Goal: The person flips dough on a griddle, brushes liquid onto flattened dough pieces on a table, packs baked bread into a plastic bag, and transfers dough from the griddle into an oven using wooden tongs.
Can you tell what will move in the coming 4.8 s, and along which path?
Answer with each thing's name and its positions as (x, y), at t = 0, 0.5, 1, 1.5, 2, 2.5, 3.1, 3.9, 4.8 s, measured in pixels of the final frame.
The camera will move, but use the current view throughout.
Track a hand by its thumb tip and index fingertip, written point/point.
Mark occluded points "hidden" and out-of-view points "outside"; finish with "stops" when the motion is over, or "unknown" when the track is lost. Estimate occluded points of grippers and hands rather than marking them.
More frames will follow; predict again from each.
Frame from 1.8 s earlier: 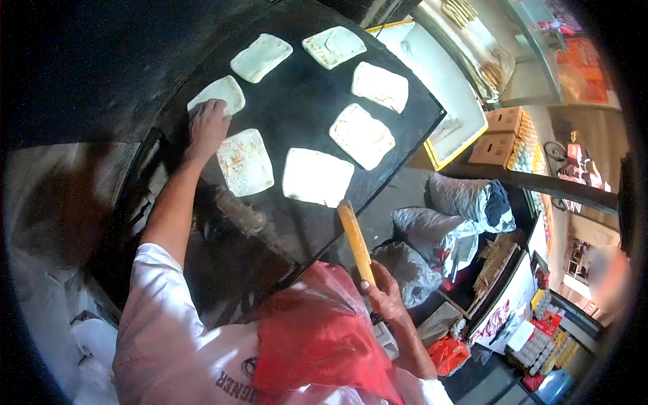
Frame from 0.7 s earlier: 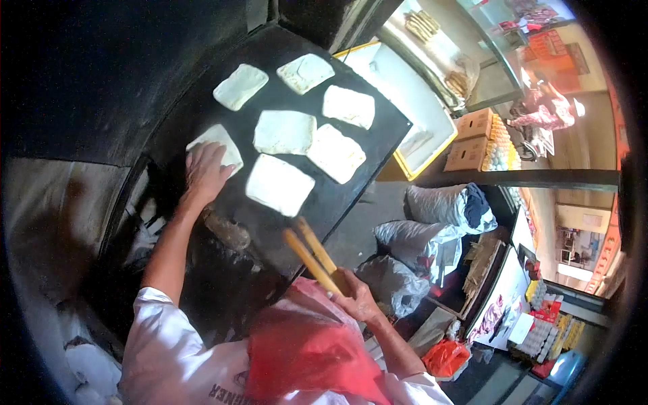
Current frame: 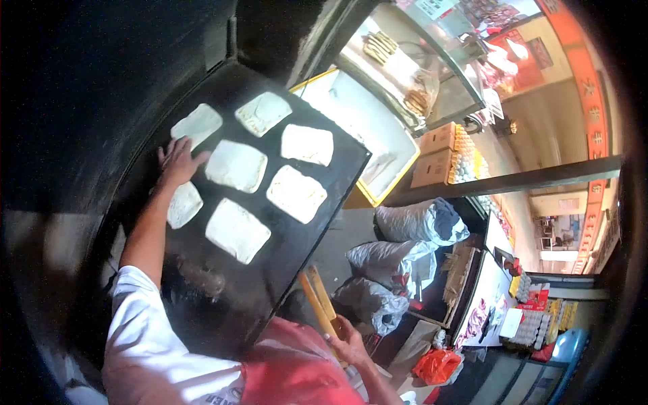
wooden tongs: (321, 306) (319, 306) (314, 286) (313, 281) (335, 252) (345, 267) (364, 274) (366, 272) (370, 260)
rectangular flatbread: (236, 166) (236, 166) (236, 166) (236, 166) (258, 220) (265, 233) (275, 251) (240, 216) (237, 166)
rectangular flatbread: (263, 113) (255, 107) (249, 106) stops
rectangular flatbread with brown spots: (297, 193) (297, 193) (297, 193) (297, 193) (297, 193) (297, 193) (297, 193) (297, 193) (284, 210)
rectangular flatbread: (238, 231) (238, 231) (226, 230) (202, 230) stops
left hand: (206, 155)/(189, 140) (253, 134)/(243, 113) (222, 247)/(218, 242) (250, 192)/(247, 176) (262, 242)/(264, 239) (275, 261)/(261, 248) (278, 276)/(273, 275) (243, 244)/(236, 228) (299, 237)/(290, 228)
right hand: (325, 335)/(337, 316) (324, 334)/(334, 318) (320, 318)/(329, 298) (322, 313)/(333, 291) (349, 278)/(353, 260) (370, 286)/(366, 264) (386, 293)/(380, 273) (385, 292)/(383, 276) (386, 281)/(385, 267)

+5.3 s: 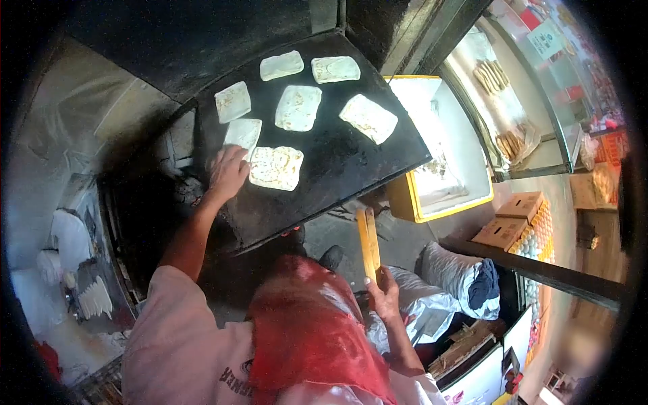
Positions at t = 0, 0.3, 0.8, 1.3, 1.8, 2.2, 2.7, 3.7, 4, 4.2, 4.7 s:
wooden tongs: (369, 246) (378, 188) (344, 197) (336, 217) (333, 210) (335, 195) (348, 215) (342, 235) (335, 238) (332, 235) (330, 204)
rectangular flatbread: (298, 107) (298, 107) (298, 107) (298, 107) (327, 142) (326, 132) (326, 132) (297, 107) stops
rectangular flatbread: (369, 118) (368, 119) (357, 98) stops
rectangular flatbread: (241, 139) (241, 139) (241, 139) (241, 139) (241, 139) (241, 139) (241, 139) (241, 139) (241, 139) (233, 131) (230, 128)
left hand: (247, 164)/(244, 152) (236, 138)/(227, 119) (278, 124)/(280, 108) (297, 136)/(297, 112) (309, 146)/(311, 128) (310, 153)/(313, 141) (301, 134)/(301, 130) (234, 138)/(229, 118) (232, 129)/(224, 110) (239, 142)/(239, 141) (266, 131)/(271, 129)
right hand: (368, 280)/(379, 267) (370, 220)/(382, 217) (334, 230)/(352, 223) (327, 252)/(344, 244) (327, 247)/(340, 240) (329, 220)/(325, 221) (342, 248)/(341, 246) (332, 271)/(346, 258) (327, 275)/(343, 261) (326, 273)/(338, 258) (326, 241)/(338, 233)

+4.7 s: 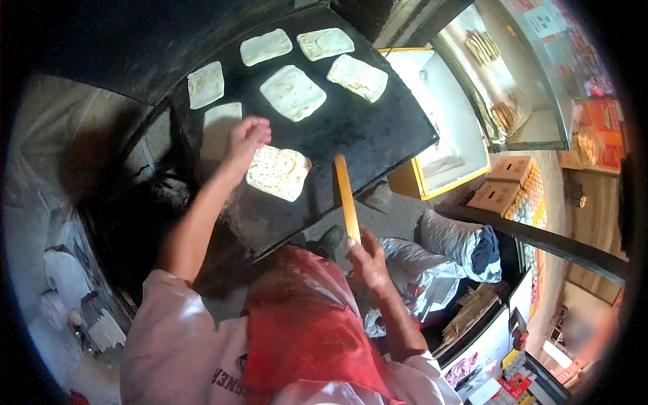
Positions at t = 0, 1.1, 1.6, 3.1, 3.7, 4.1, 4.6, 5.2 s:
wooden tongs: (346, 200) (339, 210) (353, 220) (379, 161) (355, 162) (355, 200) (342, 247) (293, 303)
rectangular flatbread: (293, 93) (242, 107) (299, 93) (337, 131) (331, 128) (342, 131) stops
left hand: (264, 127)/(268, 124) (214, 96)/(225, 100) (282, 113)/(283, 93) (289, 174)/(291, 156) (315, 139)/(314, 118) (249, 159)/(243, 138) (287, 224)/(288, 207) (269, 325)/(272, 323)
right hand: (350, 242)/(356, 228) (346, 246)/(344, 238) (356, 259)/(355, 247) (391, 190)/(389, 191) (364, 194)/(366, 184) (363, 243)/(382, 217) (344, 286)/(362, 266) (313, 343)/(318, 317)

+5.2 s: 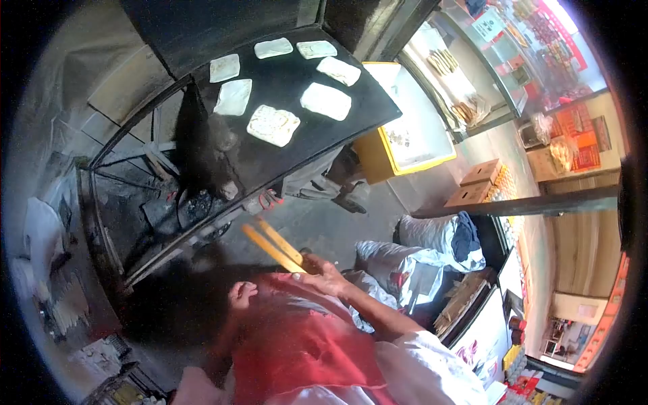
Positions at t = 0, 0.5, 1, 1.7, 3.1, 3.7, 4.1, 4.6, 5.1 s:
wooden tongs: (275, 247) (202, 305) (207, 314) (157, 316) (69, 244) stops
left hand: (247, 284)/(251, 285) (222, 344)/(226, 335) (124, 326)/(127, 317) (185, 385)/(186, 383) unknown
right hand: (296, 277)/(301, 259) (207, 351)/(217, 328) (207, 358)/(209, 344) (155, 353)/(158, 345) unknown

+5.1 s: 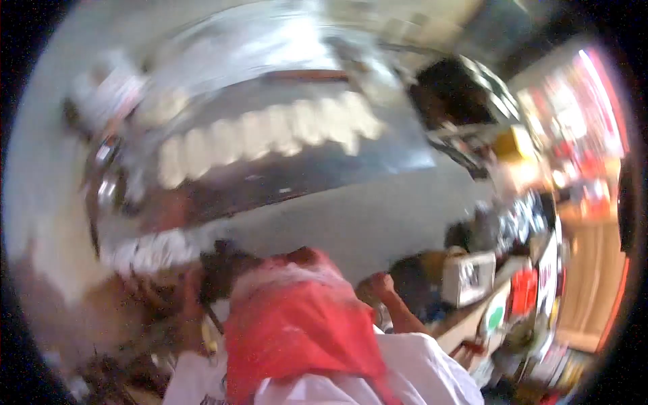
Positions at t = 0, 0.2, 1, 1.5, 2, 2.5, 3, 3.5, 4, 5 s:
shallow steel bowl: (109, 190) (109, 190) (138, 154) (156, 75) stops
steel oil bowl: (106, 152) (106, 152) (106, 152) (106, 152) (106, 152) (113, 153) (143, 183) (142, 178) (131, 167) (122, 186)
pastry brush with orange wooden handle: (111, 130) (111, 130) (111, 130) (111, 130) (111, 130) (117, 137) (135, 158) (146, 156) (158, 162) (139, 151)
brush with brown handle and metal band: hidden (101, 168) (101, 168) (101, 168) (101, 168) (108, 176) (131, 195) (134, 195) (124, 187) (118, 210)
left hand: (195, 276)/(195, 269) (149, 226)/(154, 222) (136, 178)/(145, 177) (155, 91)/(162, 92) (127, 154)/(138, 155) (121, 173)/(126, 171) (146, 201)/(154, 197) (146, 192)/(154, 192) (141, 184)/(150, 192) (125, 207)/(128, 205)
right hand: (372, 282)/(375, 282) (310, 227)/(311, 234) (242, 247)/(254, 249) (285, 265)/(293, 271) (272, 207)/(277, 214) (191, 199)/(198, 197) (150, 157)/(155, 155) (160, 156)/(164, 158) (173, 159)/(177, 163) (157, 161)/(151, 150)

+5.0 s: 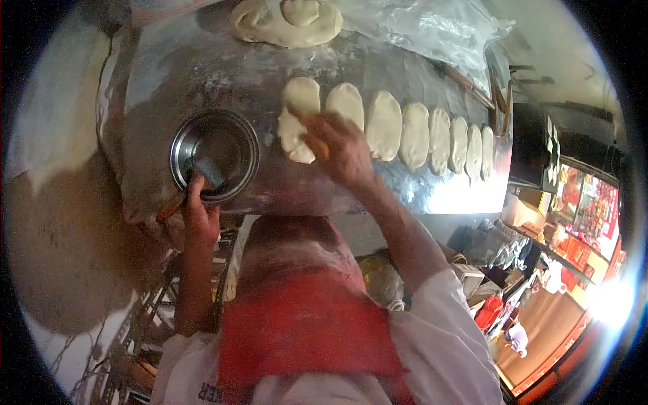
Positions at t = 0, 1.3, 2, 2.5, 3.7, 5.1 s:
steel oil bowl: (215, 156) (313, 166) (390, 157) (395, 155) (455, 172) (468, 181)
pastry brush with orange wooden handle: (309, 132) (416, 180) (454, 183) (483, 165) (501, 160) (508, 179)
brush with brown handle and metal band: (192, 189) (287, 190) (358, 173) (358, 166) (433, 189) (445, 196)
left hand: (204, 180)/(200, 168) (279, 187)/(279, 175) (352, 173)/(346, 159) (361, 163)/(354, 153) (429, 186)/(420, 171) (443, 189)/(436, 178)
right hand: (312, 139)/(306, 116) (400, 189)/(399, 174) (429, 191)/(433, 175) (453, 176)/(464, 157) (505, 159)/(495, 154) (498, 176)/(500, 170)

